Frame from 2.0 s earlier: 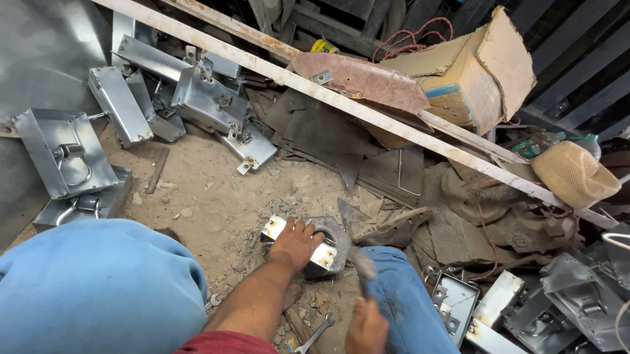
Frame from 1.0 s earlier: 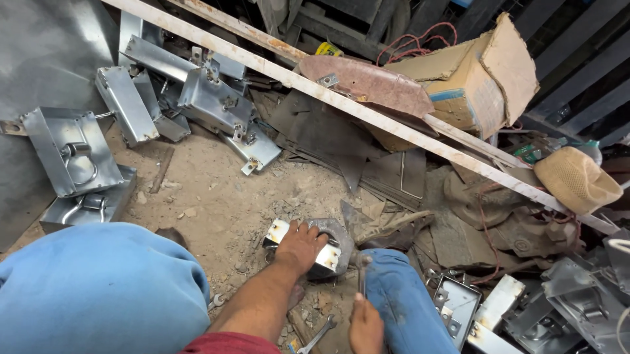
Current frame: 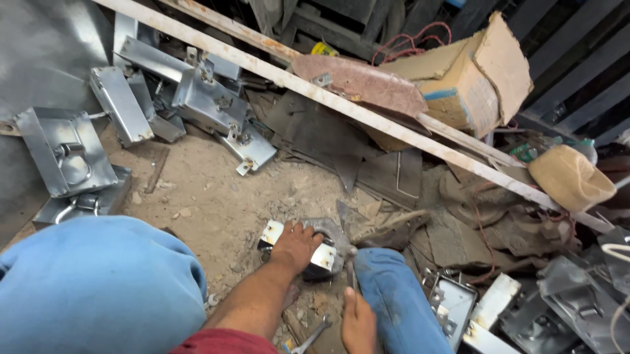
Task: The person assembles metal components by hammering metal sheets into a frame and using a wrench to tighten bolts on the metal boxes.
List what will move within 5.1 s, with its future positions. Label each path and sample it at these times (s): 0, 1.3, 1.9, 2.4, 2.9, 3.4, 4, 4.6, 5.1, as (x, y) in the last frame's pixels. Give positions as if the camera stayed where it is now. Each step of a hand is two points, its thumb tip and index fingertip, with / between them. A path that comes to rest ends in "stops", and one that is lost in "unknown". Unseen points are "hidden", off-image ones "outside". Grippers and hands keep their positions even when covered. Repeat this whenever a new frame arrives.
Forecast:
galvanized metal lock box: (297, 250) (297, 250) (296, 252) (296, 252) (297, 252) (299, 252) (323, 228) (357, 230) (349, 235)
ball-peen hammer: (351, 278) (351, 282) (344, 287) (339, 286) (333, 287) (332, 298) (320, 304) (312, 309) (313, 321)
left hand: (306, 250)/(317, 237) (301, 256)/(314, 240) (297, 260)/(313, 240) (296, 257)/(313, 238) (300, 256)/(313, 240) (303, 254)/(316, 236) (315, 209)/(334, 202) (351, 202)/(362, 196) (340, 208)/(349, 200)
right hand: (353, 291)/(350, 297) (353, 292)/(345, 307) (348, 297)/(341, 312) (350, 297)/(340, 306) (350, 298)/(339, 307) (341, 305)/(338, 311) (322, 316)/(334, 288) (311, 319)/(324, 293) (326, 302)/(335, 289)

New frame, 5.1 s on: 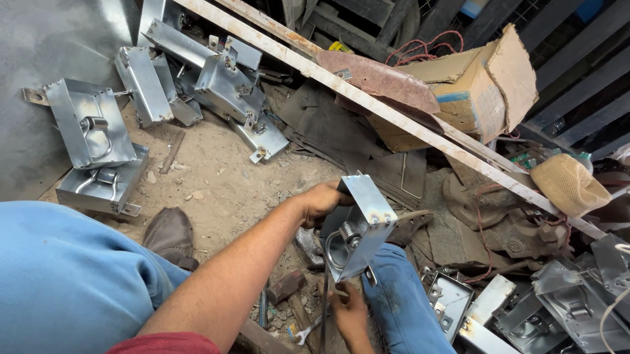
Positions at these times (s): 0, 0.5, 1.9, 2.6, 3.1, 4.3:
galvanized metal lock box: (358, 227) (347, 254) (335, 240) (360, 240) (357, 241) (396, 258)
left hand: (351, 200)/(359, 193) (347, 225)/(354, 223) (336, 227)/(357, 215) (381, 240)/(381, 236) (375, 241)/(379, 236) (402, 235)/(351, 214)
right hand: (330, 293)/(338, 282) (375, 281)/(354, 272) (357, 280)/(367, 261) (370, 283)/(389, 266) (364, 284)/(383, 266) (415, 297)/(412, 270)

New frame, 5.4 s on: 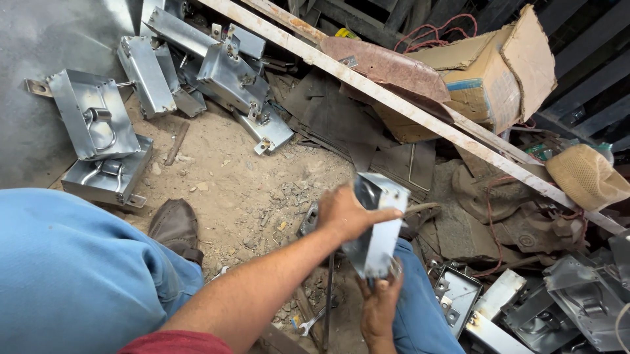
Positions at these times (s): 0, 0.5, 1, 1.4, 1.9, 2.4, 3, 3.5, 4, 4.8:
galvanized metal lock box: (376, 224) (328, 206) (335, 218) (335, 224) (331, 225) (335, 226) (330, 227) stops
ball-peen hammer: (330, 292) (331, 286) (383, 264) (410, 276) (360, 272) (385, 268) (355, 271) (353, 276) (350, 271) (398, 276)
left hand: (399, 216)/(362, 189) (348, 209)/(298, 173) (342, 251)/(317, 187) (335, 258)/(317, 192) (333, 259)/(315, 192) (335, 264)/(316, 195) (331, 265)/(313, 195) (329, 264)/(311, 194) (323, 261)/(309, 193) (329, 260)/(307, 193)
right hand: (380, 278)/(392, 258) (322, 294)/(328, 286) (383, 283)/(371, 284) (404, 296)/(400, 279) (362, 302)/(374, 276) (378, 302)/(392, 280) (358, 307)/(362, 282) (361, 311)/(362, 290) (356, 306)/(359, 279) (389, 314)/(407, 296)

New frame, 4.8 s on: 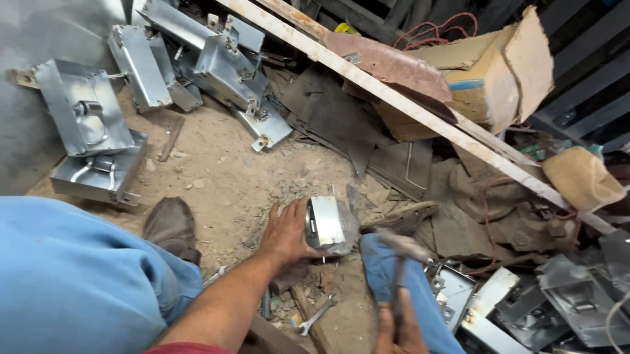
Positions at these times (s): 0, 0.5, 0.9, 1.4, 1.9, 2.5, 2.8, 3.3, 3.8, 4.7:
ball-peen hammer: (399, 277) (393, 278) (360, 276) (341, 279) (413, 298) (410, 293) (365, 279) (362, 276) (358, 277) (395, 278)
right hand: (389, 314)/(406, 296) (382, 311)/(399, 292) (360, 308)/(371, 283) (350, 312)/(348, 285) (398, 315)/(414, 309) (393, 316)/(413, 305) (368, 313)/(371, 290) (360, 314)/(370, 291) (352, 314)/(362, 290) (386, 311)/(393, 291)

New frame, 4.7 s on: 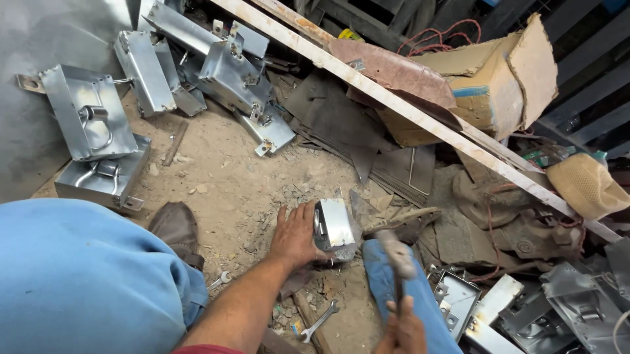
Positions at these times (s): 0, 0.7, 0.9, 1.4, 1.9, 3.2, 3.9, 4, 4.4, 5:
galvanized metal lock box: (334, 228) (341, 233) (338, 228) (336, 227) (335, 229) (339, 229) (307, 267) (301, 269) (292, 275) (298, 287)
ball-peen hammer: (399, 284) (368, 283) (410, 290) (401, 284) (363, 282) (393, 286) (375, 270) (373, 267) (365, 270) (367, 259)
left hand: (335, 266)/(312, 199) (339, 266)/(315, 199) (338, 265)/(316, 199) (337, 267)/(314, 200) (335, 265)/(311, 200) (348, 259)/(334, 200) (327, 251)/(297, 220) (323, 253)/(297, 226) (314, 256)/(288, 247) (322, 273)/(305, 273)
right hand: (388, 316)/(396, 296) (373, 317)/(379, 297) (399, 318)/(410, 299) (404, 306)/(393, 310) (365, 315)/(374, 290) (390, 317)/(396, 305) (374, 303)/(387, 285) (371, 298)/(385, 280) (364, 302)/(378, 283) (367, 292)/(375, 272)

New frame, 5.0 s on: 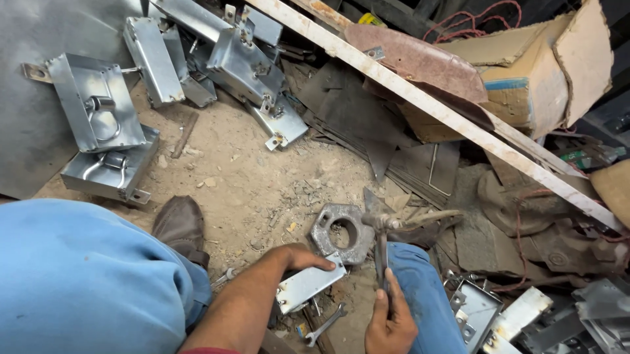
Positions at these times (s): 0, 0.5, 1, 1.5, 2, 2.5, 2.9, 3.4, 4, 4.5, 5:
galvanized metal lock box: (309, 282) (307, 254) (304, 252) (304, 252) (304, 251) (306, 252) (306, 247) (308, 248) (310, 252) (307, 251) (305, 250)
ball-peen hammer: (382, 260) (381, 263) (372, 248) (356, 253) (357, 255) (398, 273) (427, 271) (424, 277) (377, 275) (360, 269) (361, 272)
left hand: (334, 271)/(317, 268) (330, 245)/(311, 239) (330, 242)/(312, 237) (329, 241)/(313, 237) (331, 243)/(314, 236) (331, 239)/(312, 233) (330, 237)/(312, 232) (331, 237)/(316, 237) (335, 238)/(316, 235) stops
right hand: (380, 294)/(390, 274) (379, 297)/(389, 279) (369, 284)/(376, 264) (355, 285)/(360, 261) (357, 289)/(362, 263) (389, 308)/(397, 289) (412, 310)/(433, 292) (399, 306)/(424, 291) (370, 313)/(381, 287) (355, 311)/(363, 284) (358, 317)/(366, 291)

